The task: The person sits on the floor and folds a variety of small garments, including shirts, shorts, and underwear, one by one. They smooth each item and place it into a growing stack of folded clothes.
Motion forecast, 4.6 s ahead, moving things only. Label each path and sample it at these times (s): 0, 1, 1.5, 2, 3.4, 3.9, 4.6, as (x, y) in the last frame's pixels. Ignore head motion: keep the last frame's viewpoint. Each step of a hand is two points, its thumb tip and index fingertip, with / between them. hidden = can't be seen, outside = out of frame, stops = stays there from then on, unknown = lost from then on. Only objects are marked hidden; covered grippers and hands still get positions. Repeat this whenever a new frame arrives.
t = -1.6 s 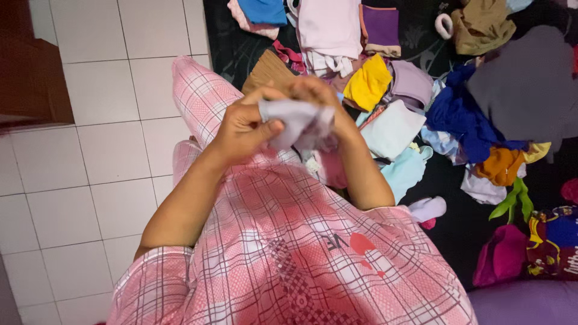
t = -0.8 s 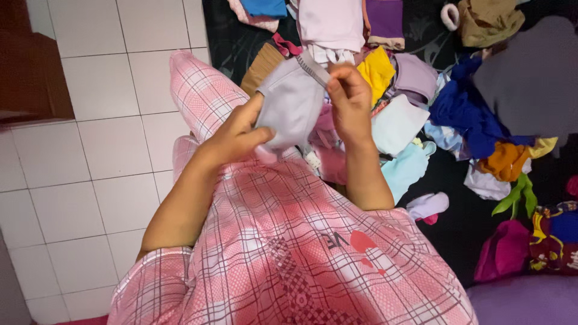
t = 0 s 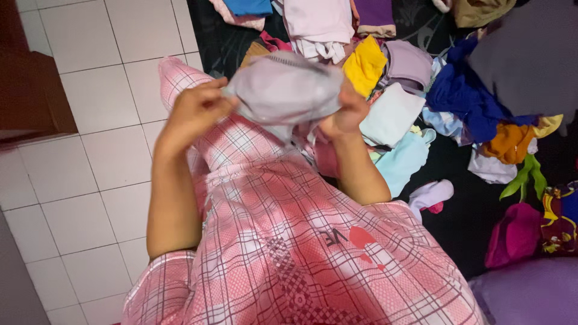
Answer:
gray padded bra: (284, 90) (269, 96) (311, 94) (360, 83) (415, 59) stops
lilac underwear: (327, 125) (327, 125) (327, 125) (327, 125) (285, 111) (293, 119) (302, 75)
left hand: (229, 102)/(227, 99) (240, 106)/(250, 65) (289, 91)/(294, 69) (326, 70)/(333, 51) (245, 82)/(252, 78) (265, 110)/(271, 103) (185, 28)/(179, 16)
right hand: (346, 90)/(325, 73) (266, 125)/(272, 87) (337, 89)/(371, 53) (368, 107)/(373, 77) (320, 129)/(323, 116) (312, 110)/(311, 98) (421, 90)/(425, 95)

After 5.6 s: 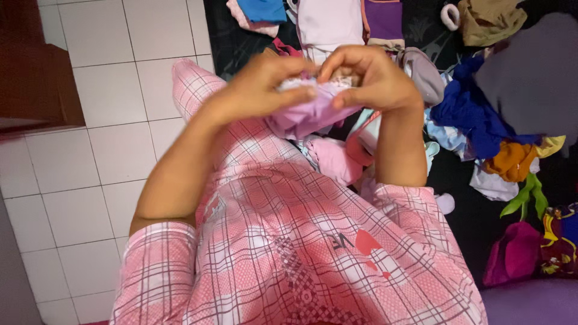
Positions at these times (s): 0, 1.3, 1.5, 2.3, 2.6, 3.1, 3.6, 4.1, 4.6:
lilac underwear: (309, 108) (355, 64) (310, 85) (316, 72) (316, 66) (306, 82) (365, 125) (410, 134) (398, 97)
khaki shorts: (490, 22) (490, 22) (490, 22) (490, 22) (490, 22) (490, 22) (524, 19) (555, 16) outside
left hand: (309, 100)/(317, 66) (186, 91)/(191, 80) (208, 102)/(216, 92) (281, 86)/(288, 51) (289, 82)/(289, 42) (285, 79)/(295, 69) (359, 120)/(366, 90) (346, 113)/(347, 100) (327, 72)/(334, 64)
right hand: (338, 110)/(333, 88) (464, 141)/(464, 127) (419, 140)/(418, 131) (332, 102)/(339, 70) (322, 86)/(330, 50) (326, 82)/(312, 64) (379, 115)/(388, 101) (413, 131)/(456, 124) (470, 36)/(501, 11)

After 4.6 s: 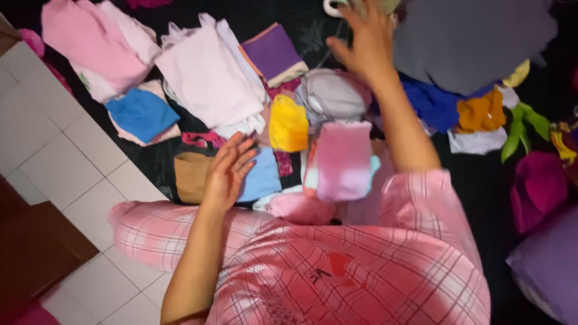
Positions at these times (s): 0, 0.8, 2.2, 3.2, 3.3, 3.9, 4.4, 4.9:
khaki shorts: (384, 6) (331, 40) (186, 183) (160, 191) (169, 189) (186, 208) (154, 183) (170, 191)
white sock with black sole: hidden (289, 10) (188, 240) stops
left hand: (233, 151)/(240, 136) (199, 164)/(200, 148) (213, 183)/(193, 168) (126, 194)/(149, 165) (129, 192)/(150, 167) (173, 246)/(172, 246) (140, 201)/(133, 202) (127, 209)/(119, 208)
right hand: (334, 47)/(343, 17) (347, 18)/(348, 3) (220, 168)/(207, 155) (215, 152)/(197, 156) (223, 134)/(198, 140) (287, 141)/(277, 135) (244, 146)/(235, 136) (247, 124)/(247, 121)

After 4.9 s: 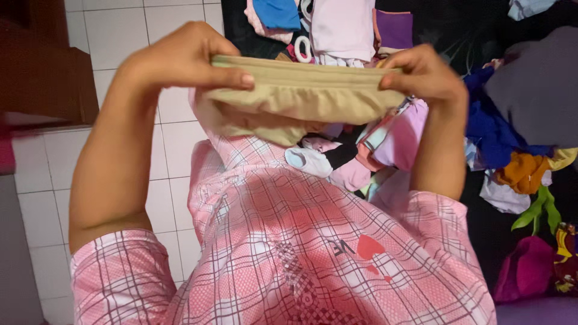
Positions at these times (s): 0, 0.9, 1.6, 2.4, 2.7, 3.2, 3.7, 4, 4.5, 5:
khaki shorts: (303, 97) (263, 130) (267, 103) (296, 75) (297, 68) (292, 62) stops
white sock with black sole: (313, 161) (313, 161) (313, 161) (318, 149) (333, 123) (327, 92) (331, 100) (324, 93) (317, 95) (313, 103)
left hand: (245, 87)/(227, 81) (193, 128)/(189, 104) (249, 136)/(254, 103) (299, 75)/(285, 43) (295, 72)/(275, 24) (316, 95)/(316, 89) (308, 104)/(310, 81) (294, 90)/(304, 84) (299, 98)/(305, 87) (299, 97)/(308, 96)
right hand: (379, 83)/(378, 80) (344, 137)/(345, 129) (304, 106)/(302, 83) (318, 161)/(312, 138) (326, 127)/(324, 117) (321, 107)/(323, 86) (340, 116)/(335, 108) (317, 116)/(321, 107) (326, 104)/(313, 93) (314, 124)/(303, 110)

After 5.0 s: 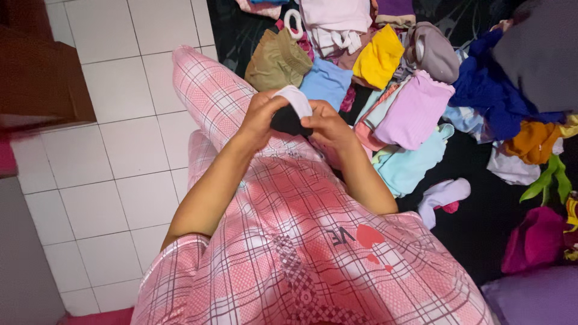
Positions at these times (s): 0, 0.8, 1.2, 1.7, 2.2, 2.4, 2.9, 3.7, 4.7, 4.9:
white sock with black sole: (292, 112) (314, 124) (318, 106) (319, 104) (341, 110) (341, 106) (347, 114) (346, 110) (319, 102) (330, 94)
white sock with black sole: hidden hidden hidden hidden (405, 220) (405, 220) (394, 220) (342, 140) (311, 127) (316, 110)
left hand: (287, 99)/(296, 97) (301, 98)/(310, 99) (296, 101)/(296, 98) (295, 105)/(291, 104) (311, 111)/(302, 90) (329, 114)/(325, 110) (333, 105)/(331, 98) (330, 117)/(333, 111) (308, 111)/(308, 98) (309, 117)/(314, 100)
right hand: (305, 125)/(294, 111) (343, 122)/(304, 102) (330, 114)/(310, 89) (324, 124)/(313, 95) (323, 120)/(321, 108) (315, 154)/(316, 131) (404, 195)/(417, 189) (336, 133)/(349, 125) (304, 114)/(319, 101) (318, 99)/(334, 94)

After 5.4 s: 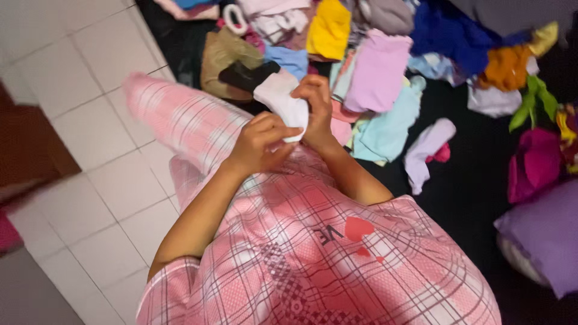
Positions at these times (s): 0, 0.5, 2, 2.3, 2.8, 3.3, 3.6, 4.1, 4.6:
white sock with black sole: (269, 86) (411, 186) hidden hidden hidden hidden hidden hidden hidden
white sock with black sole: (287, 108) (414, 193) hidden hidden hidden hidden hidden hidden hidden
gray and red garment: hidden hidden outside outside outside outside outside (266, 118) (266, 111)
left hand: (293, 145)/(297, 133) (288, 108)/(291, 107) (294, 13)/outside (286, 26)/outside outside outside outside (275, 154)/(269, 116) (284, 148)/(261, 97)
right hand: (283, 105)/(296, 93) (402, 178)/(393, 163) unknown

